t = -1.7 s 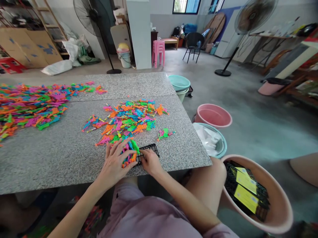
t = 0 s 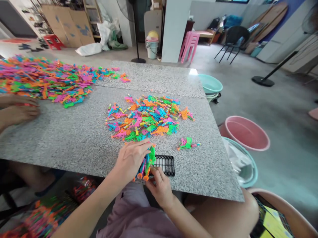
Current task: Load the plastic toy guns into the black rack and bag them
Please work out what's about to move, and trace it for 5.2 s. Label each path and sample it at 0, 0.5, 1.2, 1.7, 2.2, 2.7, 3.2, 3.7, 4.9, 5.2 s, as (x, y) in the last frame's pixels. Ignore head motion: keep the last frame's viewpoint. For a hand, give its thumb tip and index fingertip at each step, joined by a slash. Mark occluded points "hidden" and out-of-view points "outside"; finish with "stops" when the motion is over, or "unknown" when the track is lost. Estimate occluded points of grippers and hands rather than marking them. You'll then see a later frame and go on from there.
black rack loaded with toy guns: (149, 165) (150, 164) (147, 162) (146, 162) (147, 160) (147, 160) (144, 160) (145, 164) stops
green and pink toy gun: (188, 143) (188, 143) (188, 143) (188, 143) (188, 143) (188, 143) (188, 143) (186, 143) (155, 160) (152, 162)
left hand: (148, 149)/(152, 145) (149, 148)/(155, 146) (148, 167)/(153, 153) (147, 175)/(152, 164) (148, 176)/(155, 166) (153, 177)/(153, 166) (150, 178)/(145, 173) (148, 177)/(145, 172) (143, 174)/(146, 172) (142, 173)/(151, 166)
right hand: (148, 176)/(146, 165) (146, 178)/(145, 165) (145, 178)/(142, 164) (151, 169)/(145, 157) (149, 163)/(145, 157) (150, 171)/(154, 166) (150, 178)/(151, 169) (196, 148)/(189, 144) (150, 170)/(153, 166) (148, 172)/(150, 167)

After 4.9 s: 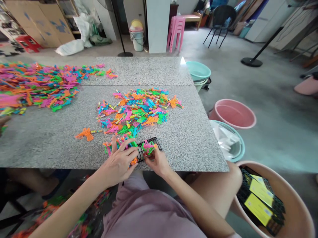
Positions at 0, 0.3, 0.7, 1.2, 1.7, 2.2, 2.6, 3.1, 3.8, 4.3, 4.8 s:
green and pink toy gun: (148, 148) (145, 150) (142, 153) (139, 152) hidden hidden hidden hidden hidden hidden hidden
orange toy gun: (151, 121) (151, 121) (151, 121) (151, 121) (151, 121) (149, 121) (154, 135) (147, 143) (135, 143) stops
green and blue toy gun: (162, 118) (162, 118) (162, 118) (162, 118) (162, 118) (162, 118) (162, 118) (162, 118) (162, 118) (159, 118) (164, 127)
left hand: (136, 160)/(139, 158) (135, 160)/(143, 152) (133, 160)/(143, 145) (135, 160)/(144, 148) (134, 157)/(141, 151) (137, 161)/(139, 157) (135, 163)/(137, 159) (136, 166)/(139, 157) (134, 164)/(138, 157) (134, 163)/(140, 157) (133, 162)/(140, 158)
right hand: (145, 157)/(147, 153) (143, 160)/(144, 155) (143, 162)/(141, 158) (141, 162)/(137, 152) (142, 163)/(137, 156) (156, 114)/(153, 115) (146, 140)/(147, 132) (139, 146)/(138, 143) (136, 145)/(136, 145) (160, 121)/(155, 118) (166, 126)/(163, 124)

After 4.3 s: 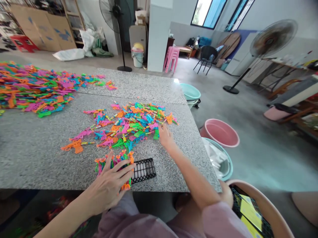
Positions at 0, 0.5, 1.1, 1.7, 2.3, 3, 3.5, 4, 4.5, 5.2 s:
black rack loaded with toy guns: (127, 172) (127, 174) (128, 180) (128, 180) (128, 180) (126, 174) stops
green and blue toy gun: (157, 134) (161, 143) (166, 173) (173, 180) (166, 181) (142, 173) (133, 175) (132, 174) hidden hidden
blue and green toy gun: hidden hidden hidden hidden hidden hidden hidden hidden (157, 139) (172, 147)
left hand: (129, 184)/(136, 177) (128, 183)/(137, 177) (156, 171)/(153, 158) (172, 177)/(167, 179) (165, 174)/(162, 179) (129, 180)/(135, 174) (127, 181)/(138, 167) (130, 178)/(137, 170) stops
right hand: (157, 137)/(152, 134) (163, 142)/(160, 139) (170, 173)/(167, 177) (171, 182)/(167, 178) (164, 188)/(167, 190) (136, 180)/(138, 175) (136, 179)/(136, 172) (135, 181)/(134, 175) (162, 148)/(159, 149) (162, 154)/(164, 154)

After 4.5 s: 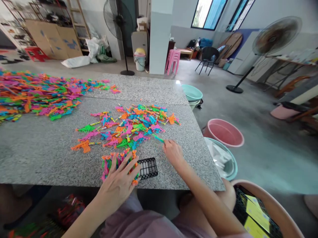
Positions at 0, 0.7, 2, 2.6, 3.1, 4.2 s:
blue and green toy gun: (158, 138) (173, 146) hidden (135, 153) stops
pink and blue toy gun: (157, 129) (157, 129) (157, 129) (155, 153) (155, 161) hidden
right hand: (164, 147)/(161, 148) (164, 153)/(166, 153) unknown

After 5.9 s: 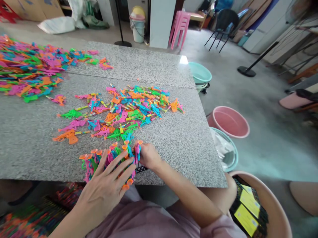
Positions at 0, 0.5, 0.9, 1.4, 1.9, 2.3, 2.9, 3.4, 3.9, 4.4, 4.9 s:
orange toy gun: (175, 105) (175, 105) (174, 112) (178, 122) (175, 133) (153, 162) (140, 165) (140, 164) hidden hidden hidden
green and pink toy gun: hidden hidden hidden (184, 121) (184, 126) (184, 126) (184, 126) (184, 126) (182, 130) (171, 128) (142, 146)
left hand: (132, 178)/(137, 168) (129, 176)/(139, 168) (130, 176)/(141, 168) (132, 175)/(140, 165) (140, 176)/(144, 164) (137, 173)/(142, 164) (134, 172)/(147, 154) (136, 172)/(144, 157) (134, 172)/(142, 162) stops
right hand: (136, 155)/(131, 151) (142, 147)/(137, 139) (182, 117)/(177, 114) (163, 123)/(164, 121) (170, 143)/(172, 139) (141, 170)/(142, 170) (139, 166)/(139, 165) (138, 166)/(137, 163) (174, 137)/(173, 136) (175, 127)/(172, 128) (134, 150)/(135, 150)

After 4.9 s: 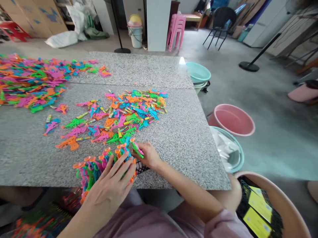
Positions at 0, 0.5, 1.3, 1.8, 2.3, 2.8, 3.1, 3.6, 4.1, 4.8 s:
blue toy gun: hidden hidden hidden (150, 138) (162, 136) (144, 156) (139, 159) hidden hidden hidden
pink and green toy gun: hidden hidden hidden hidden hidden hidden hidden hidden (163, 120) (157, 143)
left hand: (132, 178)/(137, 166) (132, 177)/(137, 166) (133, 171)/(138, 162) (134, 172)/(139, 165) (132, 173)/(138, 166) (132, 173)/(138, 165) (131, 172)/(138, 155) (133, 170)/(139, 162) (130, 177)/(138, 169) (128, 178)/(137, 167)
right hand: (133, 154)/(134, 154) (136, 154)/(131, 155) (139, 142)/(137, 134) (159, 137)/(157, 133) (155, 150)/(156, 141) (140, 167)/(142, 163) (138, 166)/(139, 159) (149, 155)/(144, 147) (173, 122)/(169, 120) (146, 157)/(148, 155)

